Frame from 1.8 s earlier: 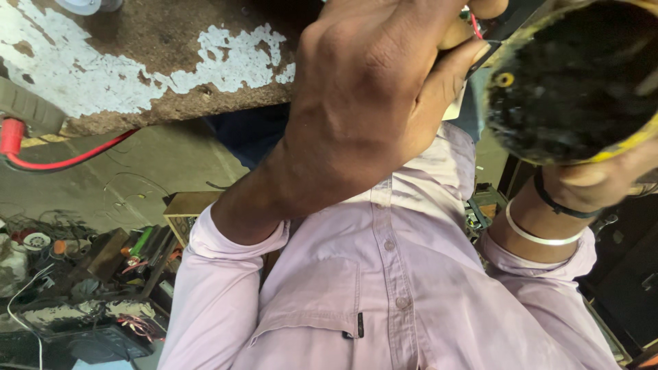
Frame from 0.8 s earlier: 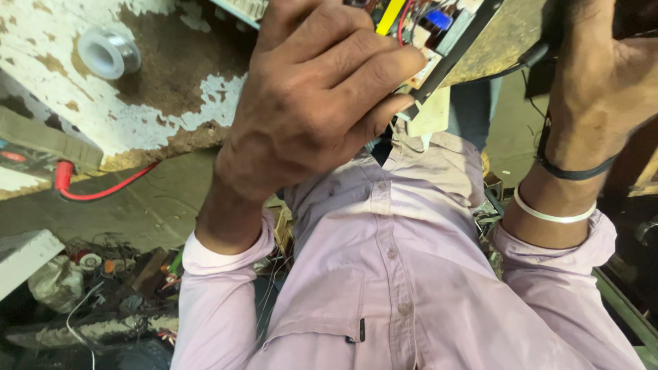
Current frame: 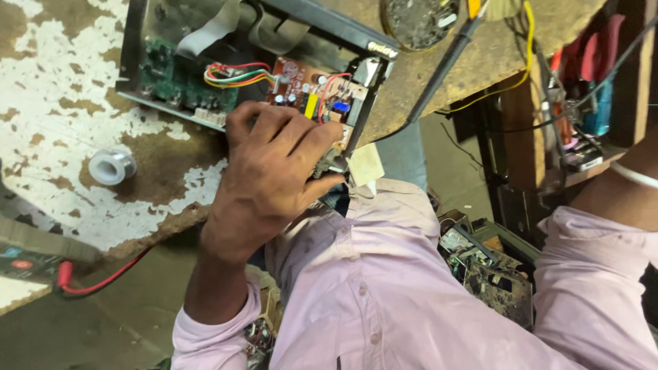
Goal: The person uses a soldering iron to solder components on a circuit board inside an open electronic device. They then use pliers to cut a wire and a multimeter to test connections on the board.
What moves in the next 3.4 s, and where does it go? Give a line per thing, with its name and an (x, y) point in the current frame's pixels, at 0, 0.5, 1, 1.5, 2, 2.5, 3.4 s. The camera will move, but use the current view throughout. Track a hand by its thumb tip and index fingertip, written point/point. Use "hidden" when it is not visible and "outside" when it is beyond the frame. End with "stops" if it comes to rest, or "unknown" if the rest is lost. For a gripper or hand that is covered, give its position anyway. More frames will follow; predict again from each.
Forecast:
red-handled soldering iron: hidden hidden hidden (599, 147) (458, 181) (446, 193) (444, 191)
open electronic device with circuit boards: (257, 72) (282, 79) (273, 61) (276, 75) (339, 124) (347, 131) (343, 134)
left hand: (345, 183)/(342, 125) (344, 187)/(344, 132) (349, 193)/(345, 141) (347, 194)/(334, 139) (329, 191)/(325, 143) (330, 192)/(324, 146) (328, 189)/(323, 150)

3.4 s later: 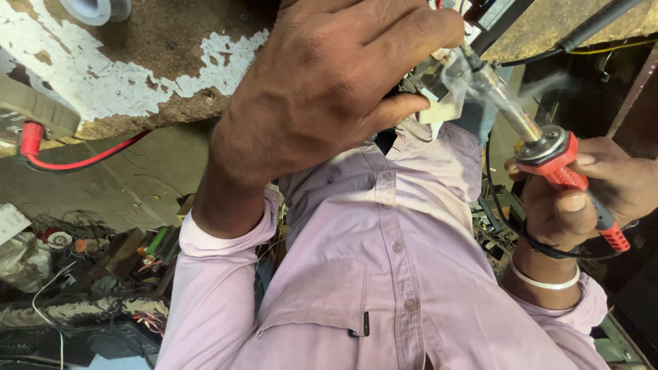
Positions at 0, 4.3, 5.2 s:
open electronic device with circuit boards: (478, 18) outside outside
left hand: (409, 112)/(438, 41) (442, 106)/(469, 19) (459, 97)/(475, 14)
right hand: (574, 204)/(583, 157) outside outside

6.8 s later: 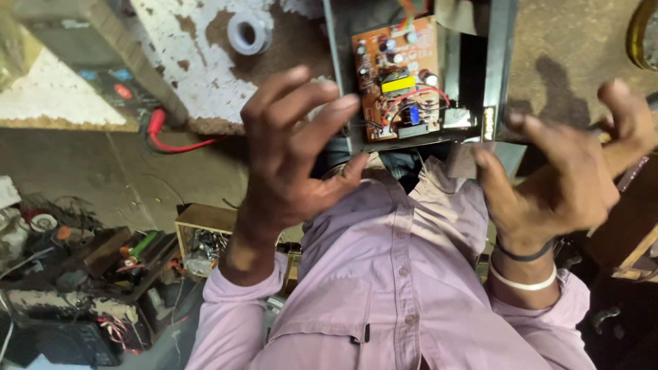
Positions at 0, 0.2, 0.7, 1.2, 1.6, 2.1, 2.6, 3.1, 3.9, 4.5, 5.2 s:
thin black power cord with bare ends: hidden hidden (329, 150) (369, 223) (486, 257) (376, 174) (460, 193) (457, 261) (539, 249) (483, 228) (481, 228)
left hand: (362, 155)/(339, 115) (333, 167)/(295, 137) (327, 173)/(316, 148) (242, 136)/(257, 133) (245, 123)/(259, 128) (245, 122)/(263, 123) (257, 138)/(265, 127) (468, 263)/(465, 173) (468, 250)/(471, 251) (463, 228)/(464, 222) (464, 229)/(465, 223)
right hand: (480, 145)/(530, 120) (458, 239)/(457, 230) (338, 193)/(340, 143) (473, 324)/(463, 297) (548, 331)/(548, 322) (644, 244)/(650, 233) outside (463, 266)/(479, 271) outside (575, 173)/(570, 169) (600, 165)/(591, 166)

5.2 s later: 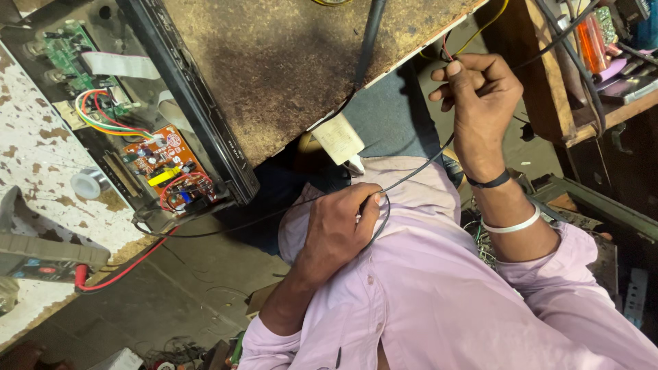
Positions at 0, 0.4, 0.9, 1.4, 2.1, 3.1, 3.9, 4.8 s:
thin black power cord with bare ends: (396, 185) (398, 185) (422, 189) (501, 122) (500, 122) (436, 219) (430, 220) (417, 210)
black two-pin plug: hidden hidden hidden hidden outside (469, 173) (432, 87) (427, 78)
left hand: (376, 197)/(377, 191) (378, 199)/(379, 193) (387, 211)/(388, 193) (444, 218)/(455, 183) (436, 201)/(444, 172) (461, 243)/(471, 214) (436, 244)/(442, 215) (417, 168)/(406, 144)
right hand: (455, 61)/(456, 64) (456, 64)/(457, 66) (535, 88)/(538, 88) outside outside (464, 193)/(467, 174) (445, 89)/(433, 92) (425, 160)/(420, 161)

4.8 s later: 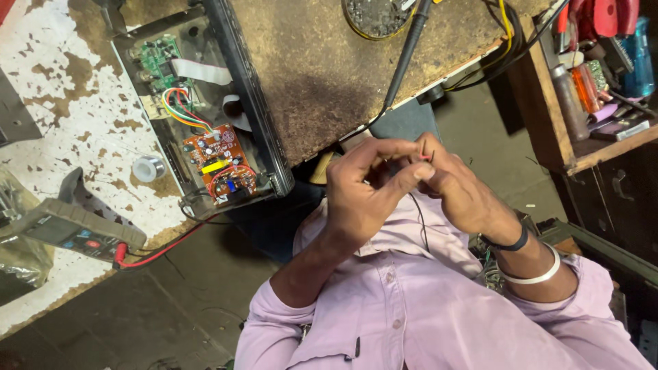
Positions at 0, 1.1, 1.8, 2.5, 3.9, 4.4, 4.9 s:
thin black power cord with bare ends: (419, 211) (540, 179) (489, 170) (513, 144) (490, 153) (479, 153) (478, 142)
wooden tool drawer: (596, 82) (596, 82) (620, 17) outside outside stops
left hand: (420, 172)/(410, 151) (484, 174)/(486, 166) (458, 193)/(460, 191) (433, 198)/(438, 189) (446, 196)/(447, 189) (445, 195)/(446, 188) (434, 198)/(437, 189)

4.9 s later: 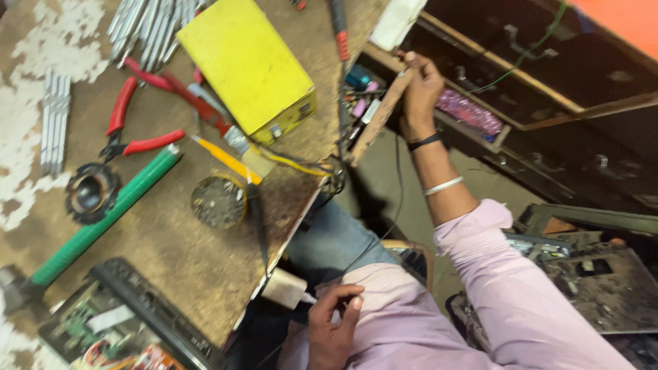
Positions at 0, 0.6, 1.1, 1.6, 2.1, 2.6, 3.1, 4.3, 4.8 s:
thin black power cord with bare ends: (396, 218) (403, 207) (401, 209) (401, 211) (402, 210) (404, 213) (436, 228) (388, 205) (388, 205)
left hand: (361, 298)/(361, 289) (367, 292)/(368, 282) (368, 293)/(369, 284) (369, 296)/(371, 285) (366, 296)/(367, 287) (371, 298)/(373, 289) (387, 326)/(389, 312) (368, 364)/(365, 340) outside/(349, 348)
right hand: (411, 51)/(404, 55) (421, 39)/(418, 43) (414, 40)/(415, 41) (418, 50)/(418, 38) (418, 37)/(433, 38) (411, 33)/(428, 32) (385, 79)/(384, 54) (212, 176)/(218, 165) (273, 233)/(255, 227)

